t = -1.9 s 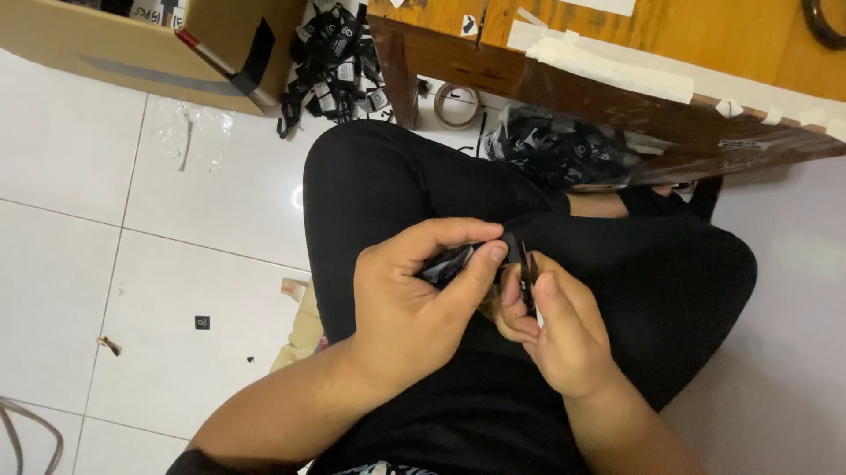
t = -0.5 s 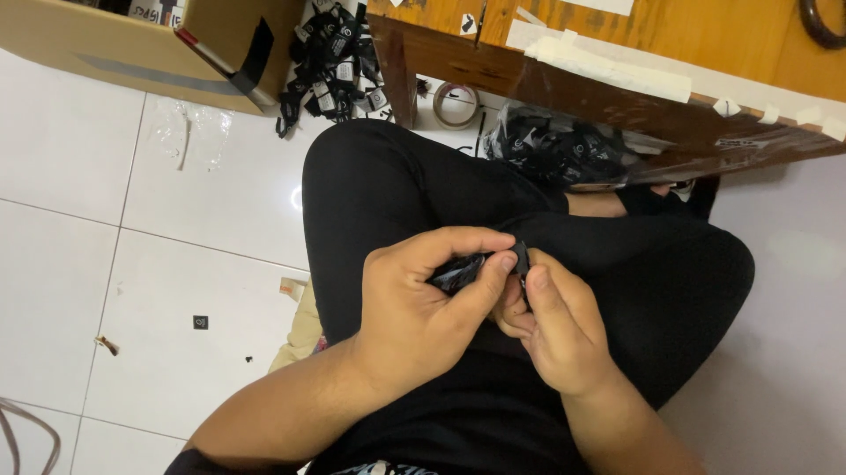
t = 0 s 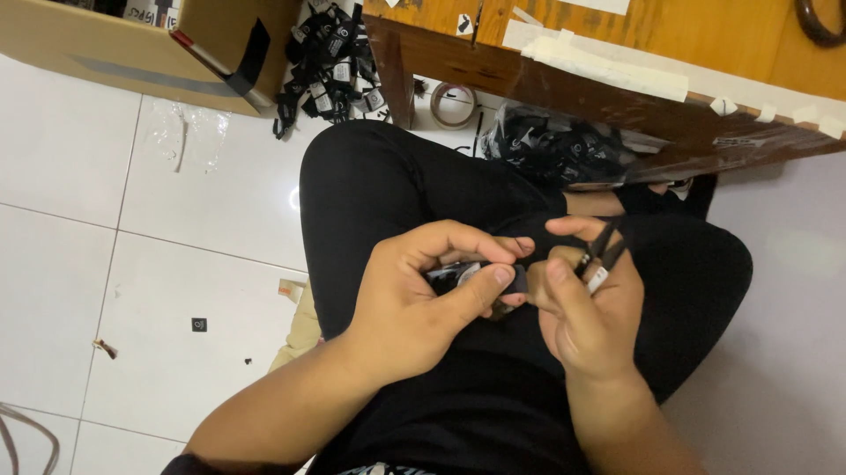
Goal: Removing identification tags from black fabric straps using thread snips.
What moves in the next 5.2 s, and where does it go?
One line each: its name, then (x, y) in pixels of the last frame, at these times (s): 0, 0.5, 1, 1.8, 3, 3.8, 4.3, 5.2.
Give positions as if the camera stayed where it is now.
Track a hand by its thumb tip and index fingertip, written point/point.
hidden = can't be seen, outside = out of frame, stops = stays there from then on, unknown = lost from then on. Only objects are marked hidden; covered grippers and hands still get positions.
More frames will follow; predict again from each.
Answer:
black thread snips with white label: (598, 261) (594, 281) (605, 270) (531, 290) (529, 290) (531, 288) (527, 283) (519, 284)
black fabric strap with tag: (484, 277) (490, 279) (492, 279) (489, 275) (486, 276) (473, 260) (469, 267) (466, 270)
left hand: (503, 282)/(505, 266) (508, 278)/(513, 270) (507, 282)/(512, 267) (500, 278)/(509, 263) (501, 280)/(511, 262) (491, 261)/(485, 236) (495, 268)/(487, 241) (492, 263)/(480, 239)
right hand: (554, 266)/(554, 222) (528, 271)/(532, 255) (542, 256)/(547, 245) (546, 292)/(502, 312) (541, 290)/(513, 322) (545, 287)/(508, 314) (541, 285)/(502, 311) (531, 283)/(495, 310)

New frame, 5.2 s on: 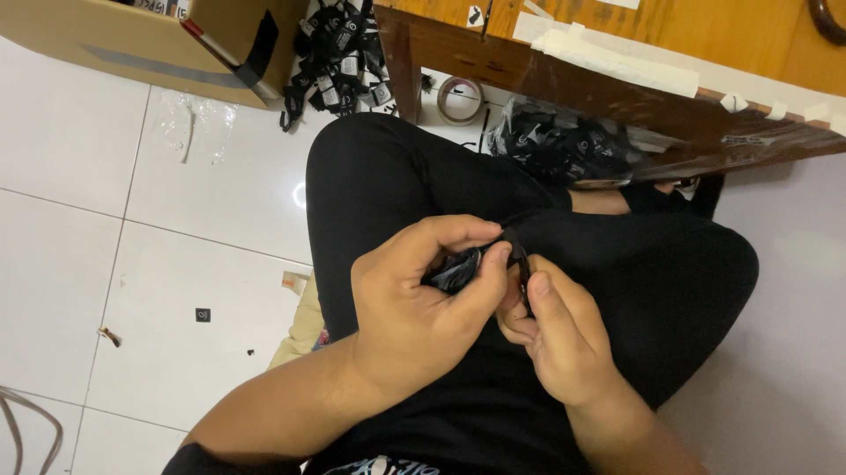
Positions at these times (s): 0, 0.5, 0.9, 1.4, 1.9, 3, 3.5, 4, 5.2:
black thread snips with white label: (525, 277) (531, 278) (532, 271) (540, 261) (540, 261) (617, 278) (517, 208) (502, 185) (565, 252)
black fabric strap with tag: (473, 261) (470, 261) (486, 228) (482, 247) (479, 261) (560, 251) hidden hidden hidden
left hand: (499, 255)/(488, 231) (498, 254)/(490, 231) (472, 229)/(485, 212) (479, 268)/(493, 216) (474, 291)/(496, 229) (379, 219)/(379, 208) (406, 304)/(407, 295) (407, 326)/(407, 323) (498, 237)/(487, 230)
right hand: (537, 277)/(500, 303) (546, 274)/(506, 300) (482, 302)/(496, 239) (485, 310)/(509, 235) (501, 273)/(503, 247) (587, 258)/(598, 252) (508, 207)/(505, 182) (497, 186)/(490, 172) (526, 266)/(523, 242)

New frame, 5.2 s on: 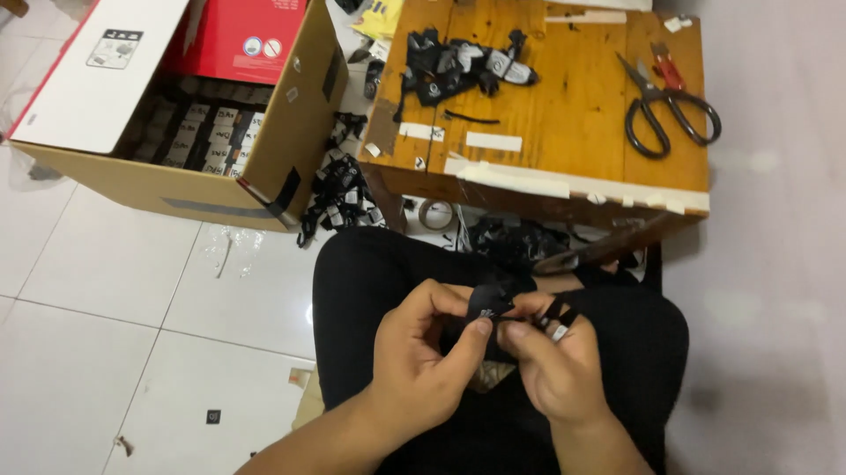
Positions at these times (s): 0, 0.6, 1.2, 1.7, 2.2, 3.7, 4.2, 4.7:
black thread snips with white label: (556, 321) (574, 314) (564, 308) (583, 285) (574, 312) (565, 319) (541, 317) (537, 317)
black fabric strap with white-printed tag: (489, 306) (494, 309) (479, 305) (489, 300) (491, 290) (496, 288) (509, 292) (509, 295)
left hand: (485, 329)/(473, 323) (489, 324)/(489, 317) (486, 323)/(467, 310) (484, 335)/(478, 259) (483, 318)/(489, 286) (500, 311)/(506, 278) (507, 313)/(519, 280) (509, 321)/(522, 281)
right hand: (517, 332)/(514, 309) (507, 322)/(511, 303) (499, 330)/(507, 279) (531, 289)/(528, 283) (508, 308)/(520, 295) (577, 321)/(531, 320) (560, 323)/(518, 329) (551, 320)/(518, 334)

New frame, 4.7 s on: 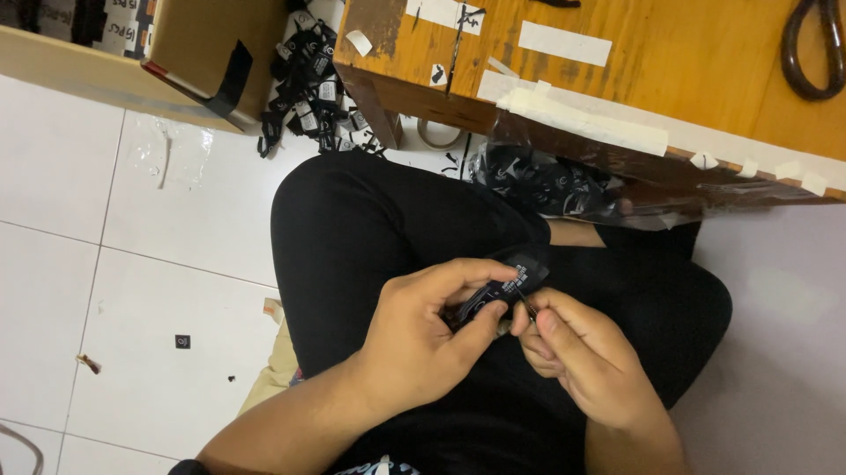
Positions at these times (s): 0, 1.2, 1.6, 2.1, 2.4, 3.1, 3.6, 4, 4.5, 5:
black thread snips with white label: (530, 310) (525, 308) (523, 306) (515, 311) (519, 314) (532, 333) (518, 319) stops
left hand: (501, 314)/(515, 275) (495, 317)/(515, 277) (493, 314)/(513, 273) (480, 315)/(508, 255) (477, 317)/(512, 261) (487, 328)/(517, 272) (485, 328)/(516, 269) (482, 327)/(515, 272) stops
right hand: (544, 314)/(510, 327) (536, 314)/(521, 336) (537, 311)/(520, 336) (531, 313)/(506, 337) (534, 312)/(509, 339) (539, 316)/(518, 347) (532, 319)/(509, 344) (526, 318)/(512, 344) (525, 317)/(508, 345) (525, 319)/(503, 344)

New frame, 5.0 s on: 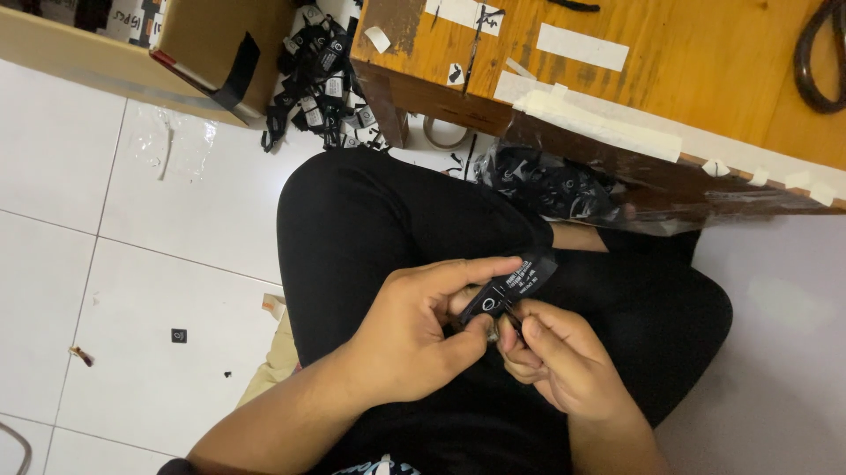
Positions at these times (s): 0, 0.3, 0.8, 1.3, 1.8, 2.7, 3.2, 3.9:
black thread snips with white label: (514, 318) (516, 316) (551, 302) (588, 285) (557, 302) (583, 301) (582, 296) (586, 305)
black fabric strap with white-printed tag: (508, 288) (510, 287) (507, 275) (523, 270) (479, 283) (506, 289) (510, 289) (513, 303)
left hand: (482, 330)/(520, 270) (482, 327)/(521, 271) (493, 321)/(517, 256) (494, 309)/(516, 286) (482, 301)/(477, 263) (504, 307)/(508, 283) (508, 301)/(516, 280) (503, 305)/(512, 293)
right hand: (526, 321)/(504, 346) (527, 316)/(509, 344) (499, 327)/(512, 304) (528, 291)/(542, 262) (504, 319)/(516, 253) (518, 304)/(527, 282) (520, 302)/(524, 284) (520, 305)/(528, 294)

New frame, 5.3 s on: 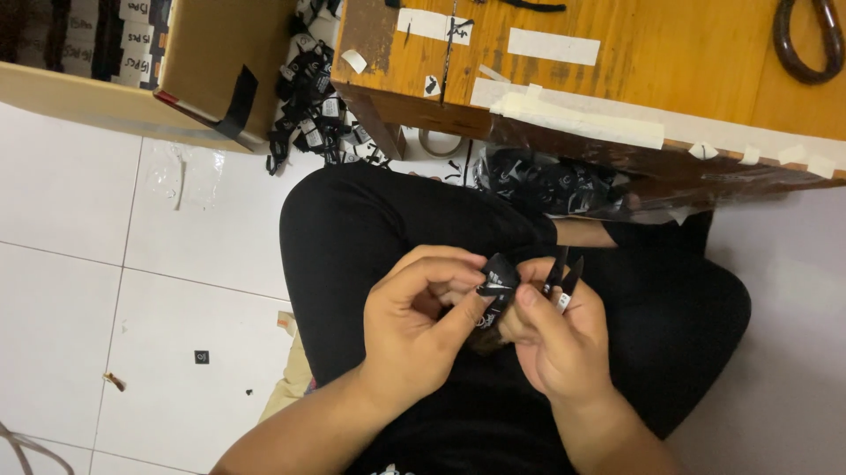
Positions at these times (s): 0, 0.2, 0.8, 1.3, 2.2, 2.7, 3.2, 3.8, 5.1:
black thread snips with white label: (560, 285) (557, 280) (584, 295) (574, 292) (580, 288) (588, 288) (584, 289) (596, 284) (608, 273)
black fabric strap with white-printed tag: (497, 288) (496, 282) (501, 292) (498, 282) (503, 283) (501, 282) (504, 277) (507, 267) (504, 276)
left hand: (488, 298)/(482, 284) (485, 299)/(480, 293) (492, 302)/(477, 265) (490, 300)/(471, 261) (494, 303)/(479, 257) (495, 303)/(473, 253) (496, 300)/(473, 256) (500, 302)/(492, 276) (511, 315)/(487, 243)
right hand: (528, 294)/(513, 277) (524, 288)/(510, 277) (525, 299)/(522, 277) (515, 297)/(517, 279) (515, 299)/(522, 285) (522, 294)/(526, 279) (520, 295)/(526, 283) (535, 294)/(535, 276) (552, 277)/(535, 270)

